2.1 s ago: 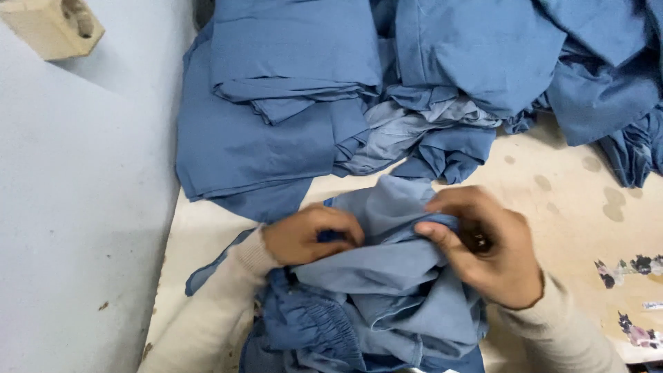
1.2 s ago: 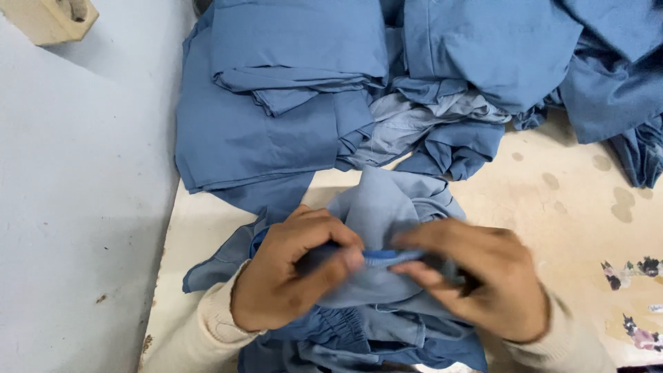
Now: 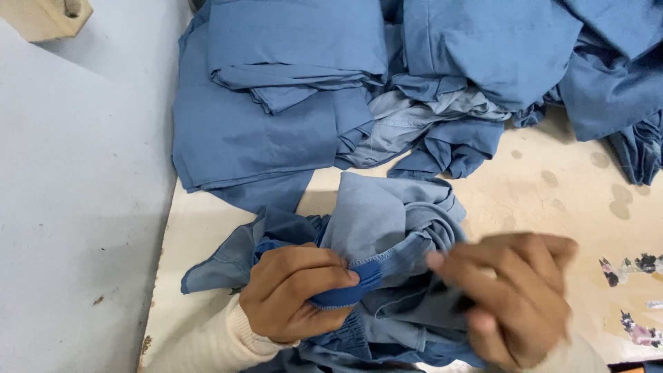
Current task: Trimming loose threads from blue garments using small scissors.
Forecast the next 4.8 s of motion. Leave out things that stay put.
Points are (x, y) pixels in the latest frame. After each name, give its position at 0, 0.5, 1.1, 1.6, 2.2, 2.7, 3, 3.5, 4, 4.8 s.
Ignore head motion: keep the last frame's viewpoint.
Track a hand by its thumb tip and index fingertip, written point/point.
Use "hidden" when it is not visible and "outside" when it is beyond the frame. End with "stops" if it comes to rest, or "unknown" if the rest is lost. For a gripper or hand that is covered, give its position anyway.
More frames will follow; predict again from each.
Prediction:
blue garment with elastic waistband and zipper: (368, 285) (367, 284) (367, 282) (368, 268) (360, 270) (363, 269) (359, 270) (370, 266) (391, 143) (363, 190)
green-handled thread snips: (463, 303) (422, 258) (415, 258) (455, 284) (441, 252) (440, 246) (459, 247) (452, 187) (506, 163) (434, 153)
left hand: (353, 286)/(348, 273) (354, 283)/(351, 273) (358, 278)/(353, 269) (362, 290)/(368, 280) (359, 277)/(361, 272) (354, 259)/(360, 261) (359, 257)/(362, 256) (323, 187)/(298, 182) (256, 136)/(283, 106) (330, 162)/(350, 150)
right hand: (478, 320)/(439, 263) (416, 251)/(417, 243) (403, 260)/(398, 248) (386, 310)/(395, 277) (419, 272)/(404, 246) (412, 259)/(403, 238) (417, 267)/(422, 240) (405, 204)/(388, 179) (516, 124)/(476, 118) (406, 160)/(395, 167)

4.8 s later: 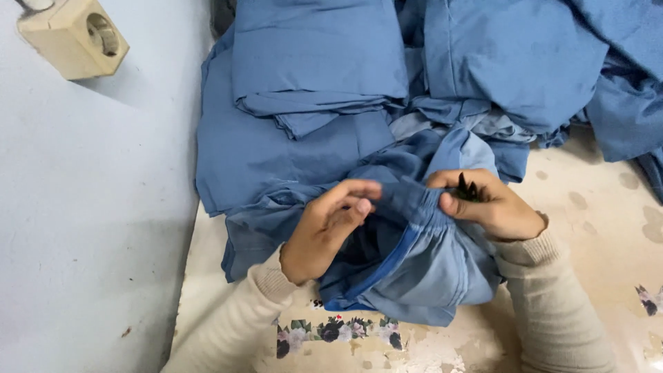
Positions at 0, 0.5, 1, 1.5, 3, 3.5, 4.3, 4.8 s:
blue garment with elastic waistband and zipper: (394, 228) (402, 232) (413, 247) (406, 252) (394, 258) (405, 265) (354, 297) (407, 251)
green-handled thread snips: (467, 192) hidden hidden hidden (468, 259) (508, 266) (410, 269) (606, 182)
left hand: (365, 205)/(381, 189) (418, 264)/(415, 262) (434, 284)/(391, 227) (415, 260)/(409, 234) (409, 279)/(417, 279) (401, 266)/(389, 290) (286, 255)/(285, 243) (310, 256)/(296, 253)
right hand: (439, 199)/(426, 205) (451, 217)/(453, 219) (486, 200)/(489, 222) (451, 232)/(457, 226) (453, 260)/(434, 233) (471, 307)/(462, 240) (384, 292)/(363, 267) (545, 181)/(538, 176)

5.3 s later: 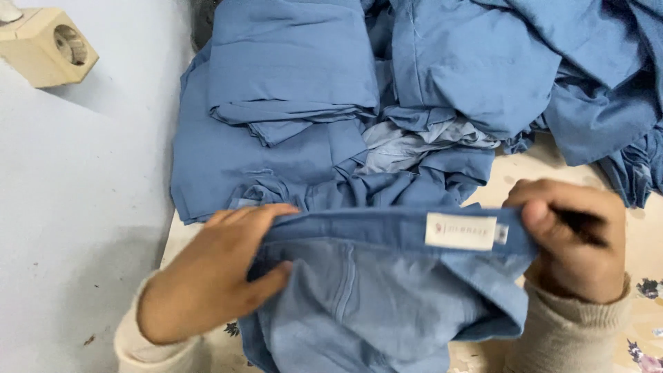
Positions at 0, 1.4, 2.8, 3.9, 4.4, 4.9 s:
blue garment with elastic waistband and zipper: (373, 275) (347, 266) (344, 260) (345, 263) (341, 262) (347, 260)
green-handled thread snips: (580, 221) (497, 298) (431, 270) (433, 272) (453, 282) (441, 252)
left hand: (296, 268)/(301, 215) (355, 260)/(307, 291) (328, 256)/(334, 276) (327, 253)/(331, 276) (335, 255)/(338, 280) (312, 242)/(320, 264)
right hand: (527, 207)/(509, 219) (452, 290)/(449, 300) (411, 293)/(402, 275) (403, 301)/(400, 288) (386, 332)/(399, 305) (394, 273)/(385, 247)

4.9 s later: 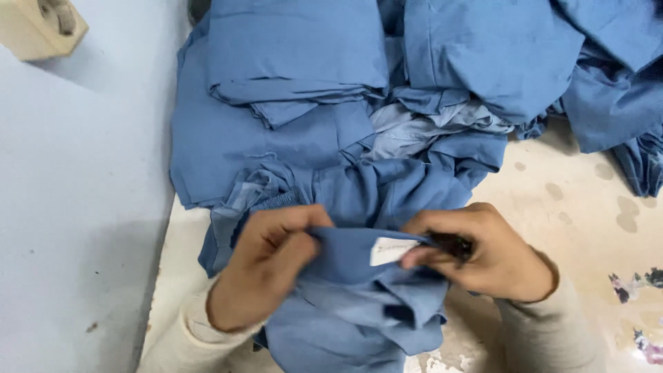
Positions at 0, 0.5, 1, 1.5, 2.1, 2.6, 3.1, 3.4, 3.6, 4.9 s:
blue garment with elastic waistband and zipper: (352, 254) (351, 262) (345, 259) (371, 252) (348, 250) (348, 251) (351, 247) (340, 248) (348, 248) (360, 248)
green-handled thread snips: (453, 246) (529, 361) (541, 278) (476, 284) (441, 303) (440, 266) (470, 273) (444, 289) (479, 274) (469, 290)
left hand: (315, 235)/(324, 259) (358, 234)/(372, 261) (338, 216)/(348, 245) (382, 294)/(391, 286) (371, 233)/(377, 241) (362, 201)/(363, 215) (338, 194)/(339, 225) (373, 239)/(396, 260) (385, 234)/(385, 235) (389, 244)/(379, 253)
right hand: (402, 267)/(393, 239) (467, 294)/(485, 309) (464, 279)/(500, 284) (422, 271)/(440, 283) (388, 267)/(394, 262) (388, 242)/(388, 225) (410, 245)/(409, 239) (387, 253)/(415, 239) (429, 235)/(428, 243) (420, 250)/(417, 244)

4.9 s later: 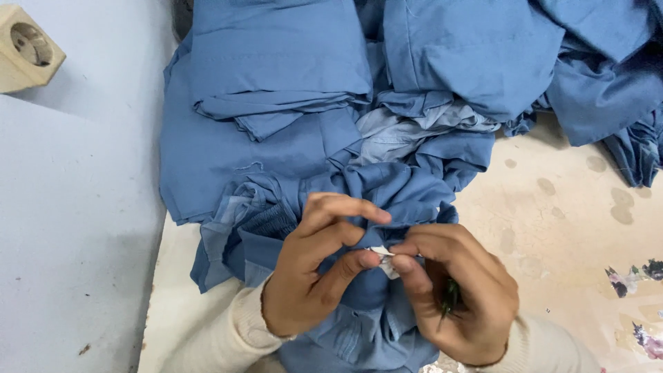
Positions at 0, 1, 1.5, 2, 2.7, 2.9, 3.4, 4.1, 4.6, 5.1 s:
green-handled thread snips: (450, 298) (502, 310) (507, 305) (448, 307) (450, 250) (423, 253) (450, 281) (455, 258) (444, 313) (453, 326)
left hand: (368, 255)/(362, 262) (378, 250)/(384, 276) (377, 256)/(382, 273) (371, 256)/(387, 266) (377, 254)/(396, 267) (378, 260)/(390, 261) (378, 287)/(385, 244) (359, 247)/(341, 265) (355, 282)/(365, 264) (374, 272)/(373, 263)
right hand: (401, 259)/(399, 253) (447, 300)/(442, 299) (455, 308)/(449, 268) (401, 280)/(405, 263) (449, 276)/(425, 233) (409, 265)/(405, 249) (406, 249)/(400, 253) (395, 255)/(396, 234) (394, 290)/(373, 284) (397, 313)/(392, 273)

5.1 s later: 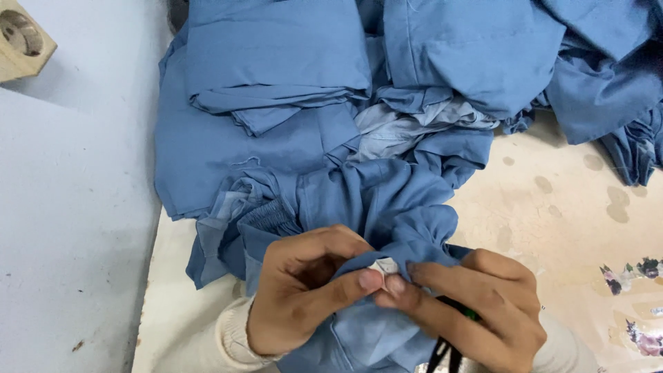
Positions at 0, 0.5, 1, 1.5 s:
green-handled thread snips: (456, 332) (471, 270) (485, 315) (479, 314)
left hand: (375, 276)/(374, 266) (384, 266)/(386, 257) (392, 268)/(398, 253) (391, 263)/(391, 249)
right hand: (399, 318)/(394, 277) (400, 267)/(406, 253) (406, 266)/(425, 254) (409, 261)/(420, 252)

